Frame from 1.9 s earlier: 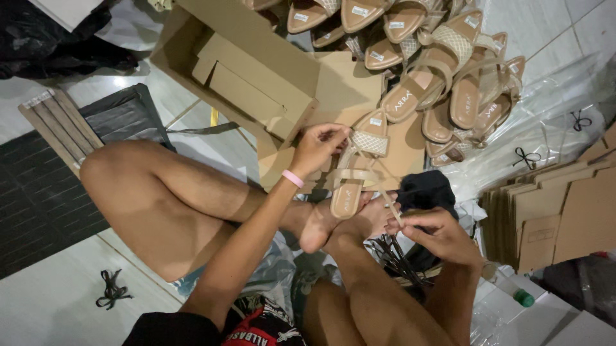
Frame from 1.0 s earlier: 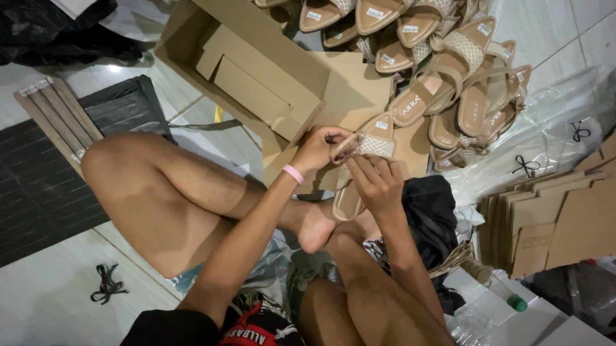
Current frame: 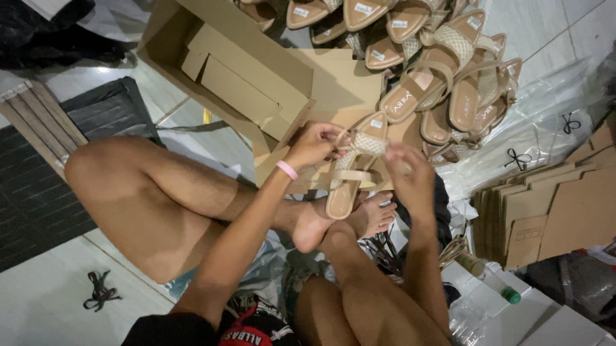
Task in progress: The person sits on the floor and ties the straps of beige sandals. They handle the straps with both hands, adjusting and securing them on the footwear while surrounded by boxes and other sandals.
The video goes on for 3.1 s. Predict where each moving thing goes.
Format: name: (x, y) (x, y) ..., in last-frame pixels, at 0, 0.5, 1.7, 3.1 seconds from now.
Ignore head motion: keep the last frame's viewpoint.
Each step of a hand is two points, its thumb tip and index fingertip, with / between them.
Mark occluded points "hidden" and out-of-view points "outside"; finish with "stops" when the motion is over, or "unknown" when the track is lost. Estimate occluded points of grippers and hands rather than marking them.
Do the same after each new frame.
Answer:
beige sandal with woven strap and thin tie: (356, 163) (360, 171) (343, 176) (342, 186)
left hand: (354, 138)/(357, 135) (362, 132)/(364, 135) (337, 159)/(336, 129) (342, 175)/(337, 148)
right hand: (387, 155)/(391, 152) (428, 195)/(420, 201) (357, 166)/(347, 156) (351, 180)/(357, 182)

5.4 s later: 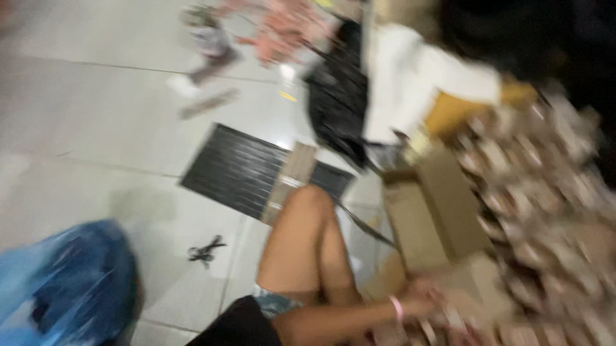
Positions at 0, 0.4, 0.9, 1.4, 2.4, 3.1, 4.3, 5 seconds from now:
beige sandal with woven strap and thin tie: (454, 325) (427, 340) (425, 344) outside outside outside outside outside
left hand: (455, 301)/(459, 296) (444, 319)/(444, 310) (435, 332)/(439, 324) (434, 340)/(439, 330) (432, 333)/(437, 326) outside (425, 330)/(428, 326) (429, 341)/(440, 335)
right hand: (448, 322)/(454, 316) outside outside outside outside outside outside outside

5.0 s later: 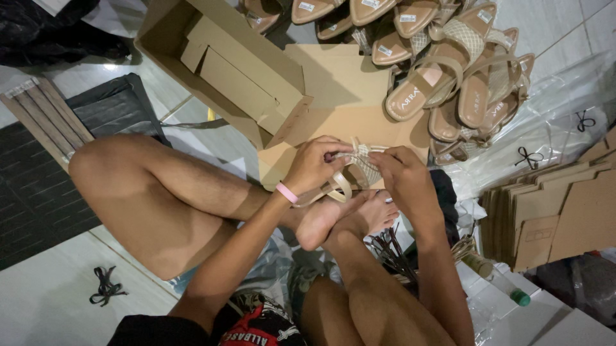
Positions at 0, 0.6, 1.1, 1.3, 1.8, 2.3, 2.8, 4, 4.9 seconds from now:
beige sandal with woven strap and thin tie: (348, 173) (350, 173) (350, 176) (350, 176) (349, 176) (344, 179) (341, 179) (338, 181) (344, 182)
left hand: (346, 163)/(352, 149) (353, 160)/(354, 150) (355, 163)/(356, 155) (354, 165)/(356, 157) (351, 164)/(353, 157) (323, 160)/(331, 149) (310, 158)/(315, 151) (324, 167)/(347, 148) (326, 176)/(338, 174)
right hand: (378, 163)/(374, 154) (375, 167)/(372, 158) (371, 166)/(374, 160) (367, 174)/(365, 165) (366, 169)/(367, 157) (397, 163)/(390, 154) (381, 166)/(381, 155) (362, 164)/(359, 154) (368, 158)/(363, 153)

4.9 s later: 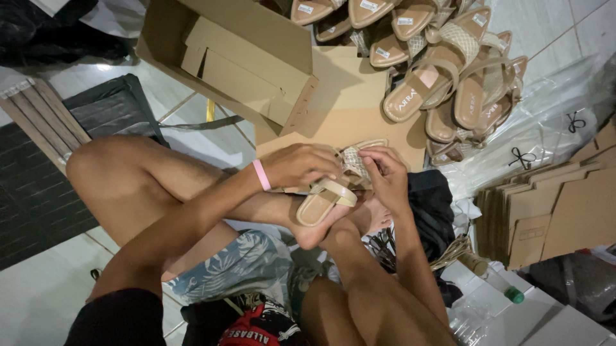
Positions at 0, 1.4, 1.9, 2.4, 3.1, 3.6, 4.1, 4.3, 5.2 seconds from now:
left hand: (324, 177)/(337, 175) (327, 182)/(330, 160) (329, 174)/(335, 161) (339, 165)/(338, 161) (345, 165)/(342, 159) (349, 167)/(341, 148) (339, 165)/(342, 142) (341, 167)/(342, 144) (344, 169)/(344, 150)
right hand: (366, 158)/(361, 153) (362, 163)/(361, 158) (361, 162)/(361, 157) (366, 162)/(363, 156) (376, 171)/(361, 157) (364, 163)/(359, 153) (365, 157)/(364, 149) (372, 154)/(374, 145) (358, 166)/(360, 161)

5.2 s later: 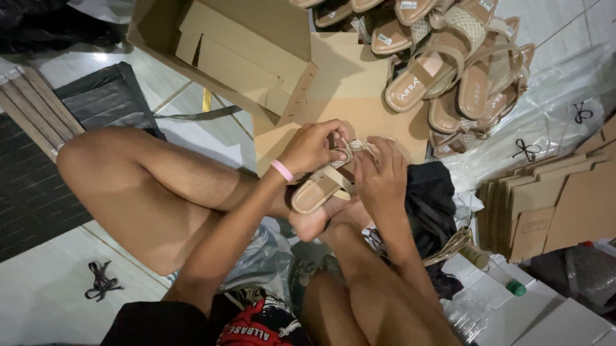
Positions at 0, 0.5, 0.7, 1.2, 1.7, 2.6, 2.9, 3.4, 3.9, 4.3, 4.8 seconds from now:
beige sandal with woven strap and thin tie: (339, 173) (337, 173) (338, 173) (338, 174) (338, 176) (335, 179) (345, 153) (336, 134) (336, 137) stops
open cardboard shoebox: (224, 50) (224, 50) (224, 50) (224, 50) (224, 50) (224, 50) (224, 50) (224, 50) (224, 50) (212, 28) (206, 42)
left hand: (344, 161)/(344, 141) (339, 151)/(347, 136) (343, 152)/(347, 137) (344, 157)/(353, 140) (353, 153)/(355, 138) (340, 183)/(340, 144) (342, 155)/(343, 127) (341, 115)/(327, 82) (344, 107)/(345, 102) (346, 110)/(347, 103) (342, 108)/(331, 94)
right hand: (358, 157)/(360, 152) (359, 164)/(363, 160) (360, 166)/(364, 161) (360, 167)/(364, 164) (359, 170)/(364, 167) (350, 175)/(352, 173) (363, 159)/(366, 154) (359, 126)/(367, 112) (355, 125)/(359, 121) (357, 126)/(362, 120) (359, 125)/(364, 119)

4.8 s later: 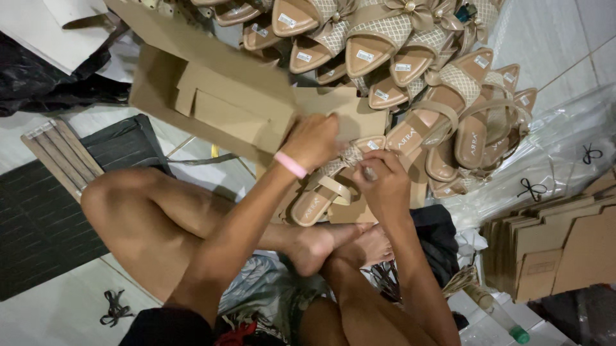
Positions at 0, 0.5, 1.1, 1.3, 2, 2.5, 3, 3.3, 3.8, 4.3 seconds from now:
open cardboard shoebox: (216, 93) (202, 102) (202, 102) (203, 91) stops
left hand: (344, 148)/(333, 134) (332, 153)/(331, 156) (330, 163)/(334, 146) (342, 152)/(335, 145) (356, 161)/(354, 149) (351, 146)/(350, 144) (339, 147)/(337, 145) (338, 150)/(337, 148) stops
right hand: (359, 166)/(364, 162) (361, 168)/(364, 161) (360, 164)/(365, 157) (361, 166)/(364, 157) (360, 168)/(366, 158) (361, 167)/(362, 160) (351, 168)/(356, 159) (348, 164)/(354, 159) (362, 173)/(364, 169) (356, 175)/(364, 175)

